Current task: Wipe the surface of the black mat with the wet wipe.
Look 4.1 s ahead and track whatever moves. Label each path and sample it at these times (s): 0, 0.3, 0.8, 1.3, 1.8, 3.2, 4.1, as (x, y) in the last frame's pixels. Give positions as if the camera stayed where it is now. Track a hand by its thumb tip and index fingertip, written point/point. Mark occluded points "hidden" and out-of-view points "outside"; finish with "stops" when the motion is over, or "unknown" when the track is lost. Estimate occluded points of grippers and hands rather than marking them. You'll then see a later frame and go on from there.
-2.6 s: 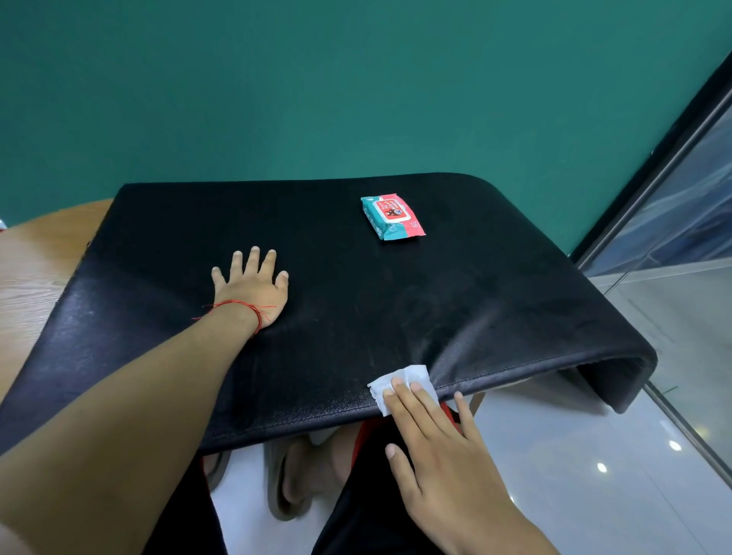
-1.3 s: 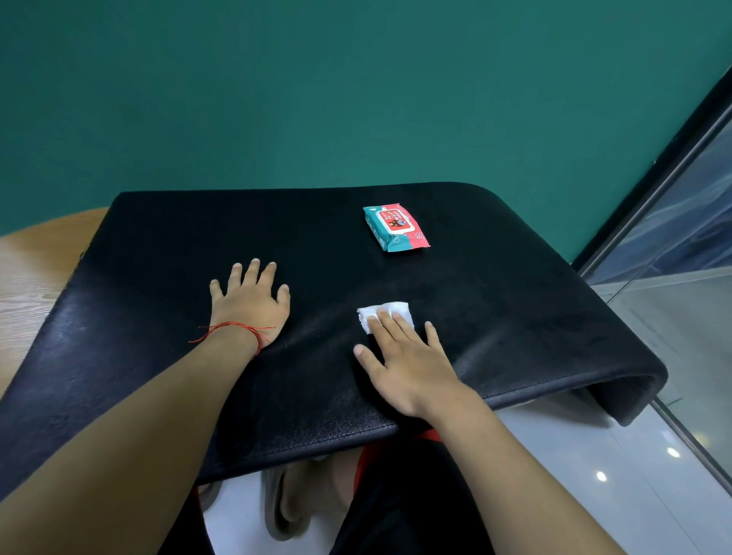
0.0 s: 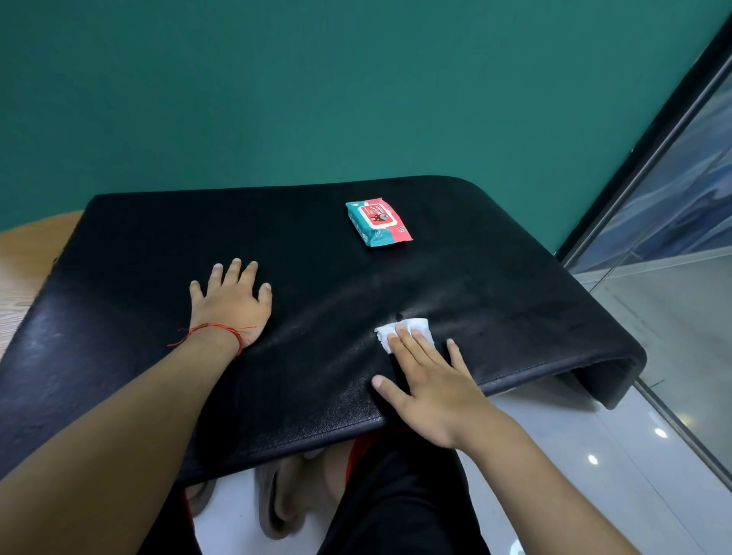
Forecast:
white wet wipe: (404, 334) (398, 315) (383, 289) (376, 268) (376, 262) (355, 231) (341, 204)
pink and teal pack of wipes: (379, 222) (379, 222) (379, 222) (379, 222) (369, 220) (253, 228) (253, 230)
left hand: (263, 283)/(250, 262) (264, 283)/(250, 262) (264, 283)/(251, 262) (319, 255)/(317, 266) (347, 232)/(344, 238) (241, 256)/(218, 244) (240, 259)/(219, 247)
right hand: (378, 376)/(392, 329) (372, 350)/(387, 310) (358, 318)/(372, 285) (351, 293)/(366, 266) (352, 286)/(365, 261) (331, 250)/(346, 231) (319, 219)/(333, 204)

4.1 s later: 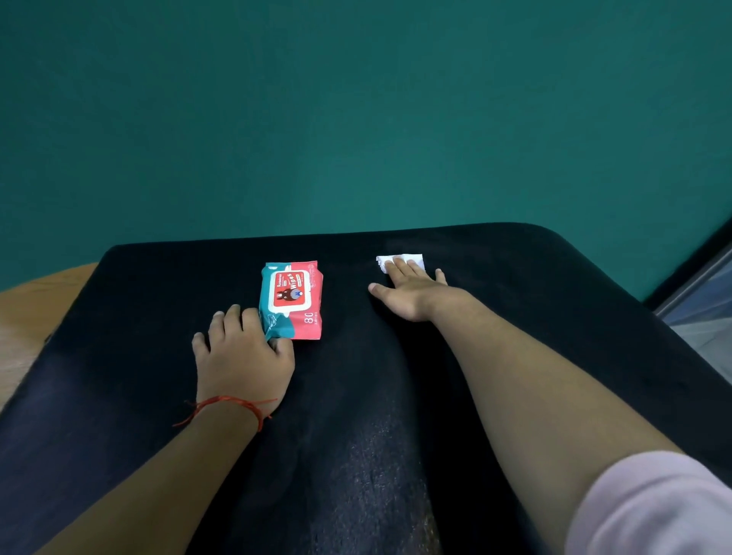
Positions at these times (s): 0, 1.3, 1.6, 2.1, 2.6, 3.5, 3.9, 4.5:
white wet wipe: (400, 264) (412, 235) (419, 234) (428, 252) (443, 277) (476, 337) (498, 373) (543, 453)
left hand: (274, 342)/(248, 323) (275, 340)/(251, 321) (276, 339)/(251, 319) (275, 338)/(249, 320) (275, 339)/(248, 322) (290, 368)/(251, 339) (301, 377)/(253, 351) (301, 377)/(252, 352)
right hand: (374, 284)/(389, 262) (391, 247)/(402, 232) (403, 250)/(407, 233) (415, 272)/(415, 252) (433, 298)/(428, 276) (462, 372)/(457, 332) (488, 413)/(478, 366) (539, 513)/(517, 435)

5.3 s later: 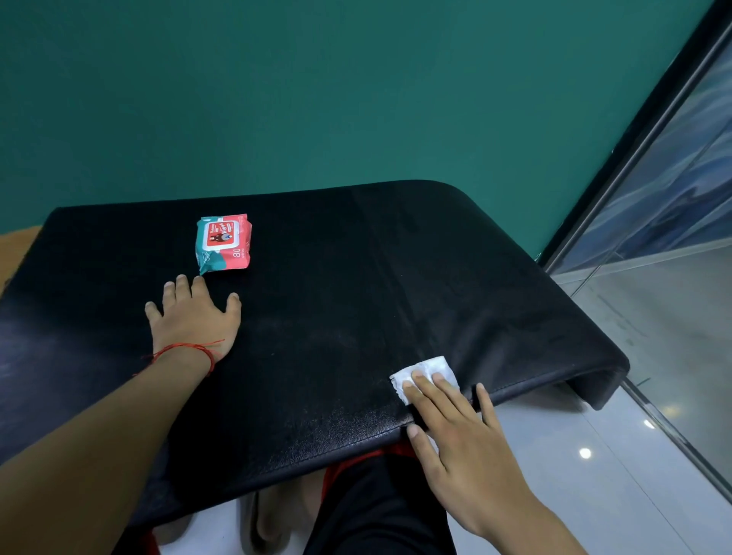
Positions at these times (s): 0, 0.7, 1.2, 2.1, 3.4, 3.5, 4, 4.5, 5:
white wet wipe: (423, 380) (442, 393) (441, 365) (409, 312) (378, 250) (375, 246) (365, 227) (356, 207) (348, 193)
left hand: (231, 293)/(192, 280) (230, 293)/(192, 280) (229, 293)/(191, 280) (229, 293)/(193, 280) (230, 294)/(196, 280) (231, 295)/(196, 280) (232, 295)/(205, 292) (229, 291)/(209, 285) (228, 293)/(209, 283)
right hand: (415, 423)/(406, 380) (434, 440)/(430, 391) (424, 415)/(428, 360) (389, 346)/(396, 308) (355, 271)/(368, 250) (352, 267)/(366, 246) (343, 243)/(357, 226) (336, 222)/(348, 207) (328, 206)/(339, 193)

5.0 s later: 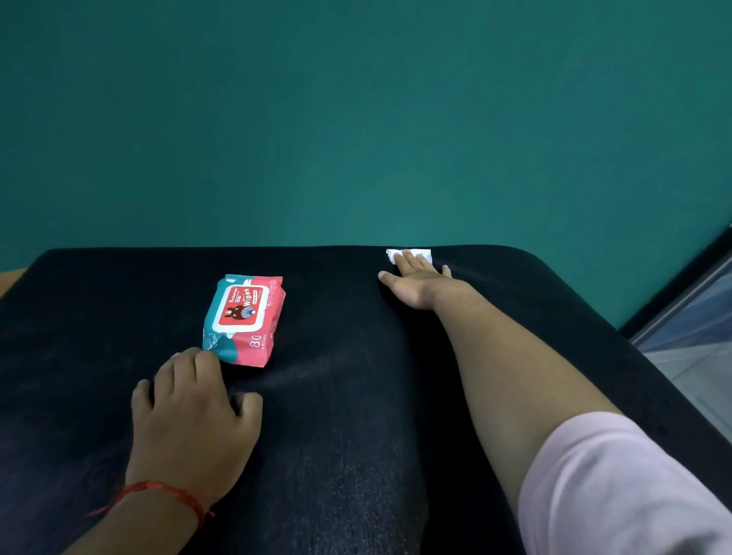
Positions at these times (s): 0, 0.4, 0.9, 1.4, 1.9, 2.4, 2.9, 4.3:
white wet wipe: (409, 256) (416, 250) (432, 257) (453, 285) (475, 319) (499, 355) (520, 400) outside
right hand: (383, 272)/(397, 254) (396, 262)/(403, 246) (411, 270)/(417, 255) (421, 299)/(430, 280) (436, 337)/(443, 308) (449, 373)/(459, 334) (466, 415)/(473, 366) outside/(557, 534)

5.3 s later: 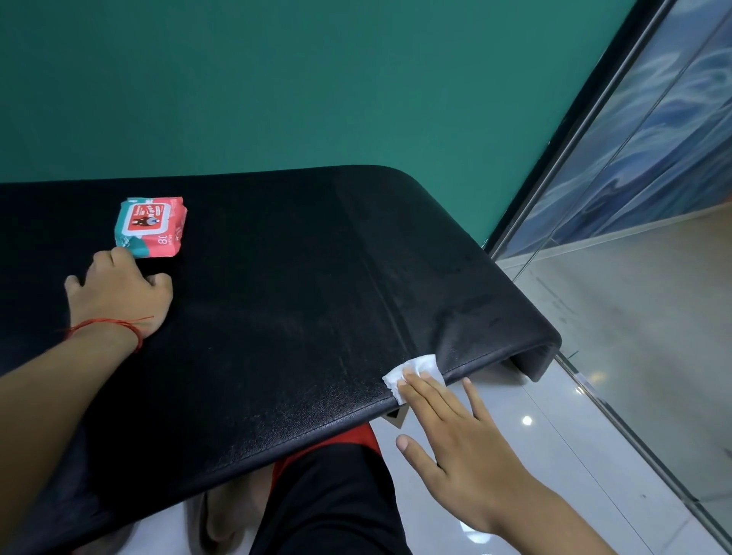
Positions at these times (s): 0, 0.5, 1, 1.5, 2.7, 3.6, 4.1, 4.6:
white wet wipe: (413, 378) (405, 350) (366, 286) (338, 241) (218, 256) stops
black leather mat: (234, 309) (234, 309) (234, 309) (234, 309) (267, 302) (232, 280) (59, 342) (50, 371)
left hand: (153, 275)/(125, 274) (154, 275)/(124, 272) (152, 276)/(125, 274) (152, 277)/(126, 273) outside outside unknown
right hand: (403, 433)/(400, 379) (394, 396)/(396, 349) (351, 315)/(361, 285) (325, 262)/(337, 240) (85, 496)/(118, 389) (285, 457)/(218, 378) outside outside

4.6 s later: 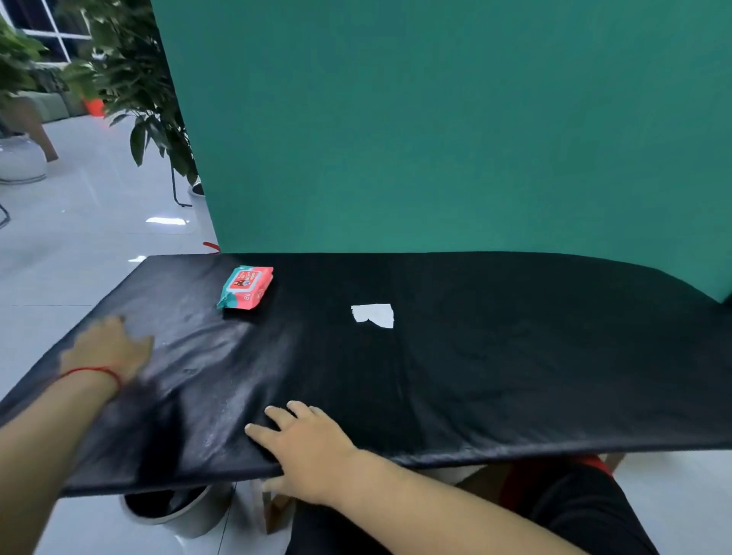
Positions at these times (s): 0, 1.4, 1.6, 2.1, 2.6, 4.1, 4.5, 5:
white wet wipe: (374, 315) (374, 315) (374, 315) (289, 279) (287, 272) (322, 232) (324, 233) (320, 240)
black leather mat: (372, 357) (388, 348) (355, 350) stops
left hand: (142, 341)/(106, 335) (295, 346)/(282, 324) (276, 344)/(265, 322) (253, 347)/(244, 333) (247, 350)/(245, 333) (248, 349)/(248, 336) stops
right hand: (268, 480)/(254, 422) (387, 453)/(372, 417) (358, 459)/(350, 423) (295, 334)/(289, 323) (265, 321)/(275, 296) (308, 261)/(315, 245) (305, 258)/(318, 247) (302, 269)/(314, 259)

